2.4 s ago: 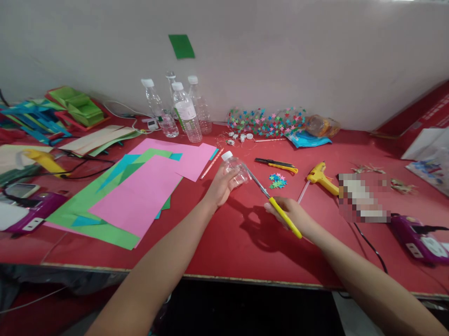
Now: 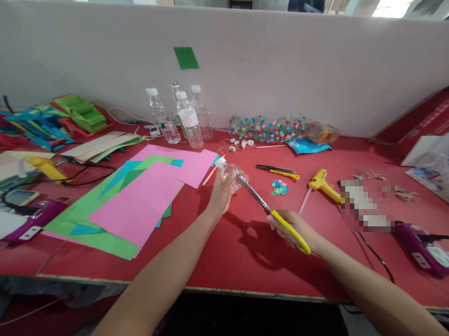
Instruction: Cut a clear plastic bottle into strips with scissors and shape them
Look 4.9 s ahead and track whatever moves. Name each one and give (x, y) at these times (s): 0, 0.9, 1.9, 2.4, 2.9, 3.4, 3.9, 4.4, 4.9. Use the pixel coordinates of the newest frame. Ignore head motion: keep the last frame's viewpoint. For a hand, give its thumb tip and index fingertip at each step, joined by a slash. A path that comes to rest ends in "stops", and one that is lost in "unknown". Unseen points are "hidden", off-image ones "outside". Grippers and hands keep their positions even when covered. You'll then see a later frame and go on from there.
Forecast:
left hand: (237, 171)/(232, 167) (235, 171)/(232, 167) (240, 175)/(235, 169) (240, 174)/(237, 170) (243, 176)/(238, 169) (244, 177)/(239, 169) (247, 181)/(242, 171) (244, 181)/(239, 169) (243, 181)/(239, 167)
right hand: (263, 216)/(275, 230) (262, 216)/(274, 232) (264, 214)/(270, 230) (261, 218)/(273, 232) (264, 213)/(273, 229) (266, 212)/(273, 229) (271, 209)/(276, 231) stops

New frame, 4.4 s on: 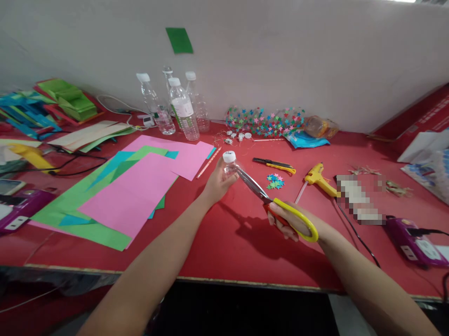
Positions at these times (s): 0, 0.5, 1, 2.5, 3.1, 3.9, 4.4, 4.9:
left hand: (239, 174)/(234, 161) (238, 173)/(234, 159) (239, 171)/(233, 161) (240, 174)/(237, 162) (240, 174)/(236, 161) (233, 168)/(230, 158) (232, 169)/(231, 160) (233, 165)/(230, 161)
right hand: (268, 202)/(274, 224) (266, 203)/(267, 226) (263, 204)/(263, 224) (260, 206)/(270, 222) (259, 205)/(271, 221) (261, 201)/(268, 215) (258, 204)/(269, 215) (257, 204)/(269, 217)

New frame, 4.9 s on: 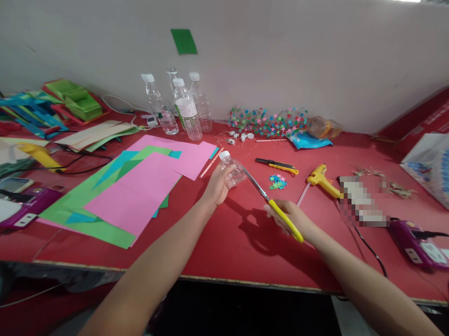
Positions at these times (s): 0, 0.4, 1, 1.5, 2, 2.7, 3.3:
clear plastic bottle top with white cap: (232, 170) (221, 164) (226, 165) (232, 168) (229, 167) (227, 165) (230, 167)
left hand: (236, 166)/(233, 161) (225, 157)/(221, 157) (229, 159)/(227, 159) (237, 163)/(234, 161) stops
right hand: (260, 205)/(272, 217) (260, 219)/(278, 222) (263, 222)/(275, 229) (265, 219)/(268, 229) (263, 213)/(269, 228) (261, 213)/(268, 228) (260, 214)/(271, 227)

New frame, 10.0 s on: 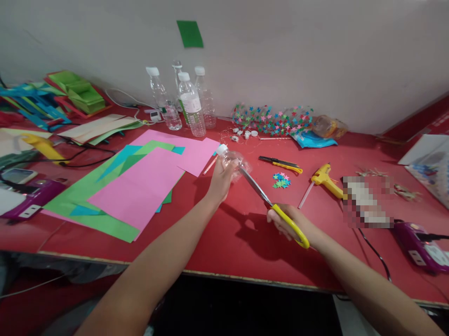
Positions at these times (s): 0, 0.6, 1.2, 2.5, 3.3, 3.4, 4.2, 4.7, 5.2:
left hand: (237, 159)/(233, 155) (238, 160)/(234, 156) (240, 162)/(236, 157) (246, 166)/(242, 160) (244, 167)/(239, 156) (245, 168)/(240, 157) (246, 170)/(241, 158) (244, 170)/(239, 156) (237, 160)/(231, 154)

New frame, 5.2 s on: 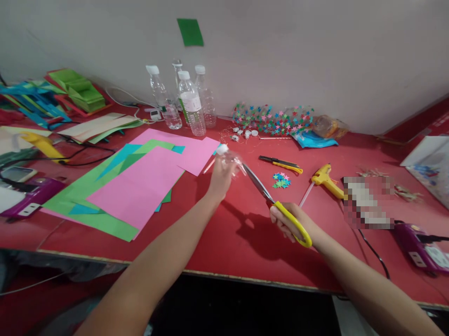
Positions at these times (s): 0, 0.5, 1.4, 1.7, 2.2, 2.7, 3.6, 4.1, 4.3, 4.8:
clear plastic bottle top with white cap: (230, 161) (237, 165) (239, 166) (240, 168) (240, 170) (240, 171) (239, 166) (230, 161) (231, 162) (236, 166)
left hand: (237, 160)/(231, 154) (240, 170)/(239, 157) (243, 166)/(241, 158) (247, 167)/(243, 161) (249, 168)/(244, 163) (249, 169)/(244, 166) (246, 163)/(240, 159) (236, 154)/(231, 154) (236, 155)/(232, 154) (243, 160)/(238, 158)
right hand: (267, 205)/(275, 221) (265, 204)/(276, 216) (264, 205)/(276, 216) (264, 204)/(275, 216) (261, 210)/(277, 218) (259, 210)/(276, 218) (269, 200)/(280, 206) (272, 211)/(284, 218) (267, 217)/(285, 222) (270, 213)/(279, 224)

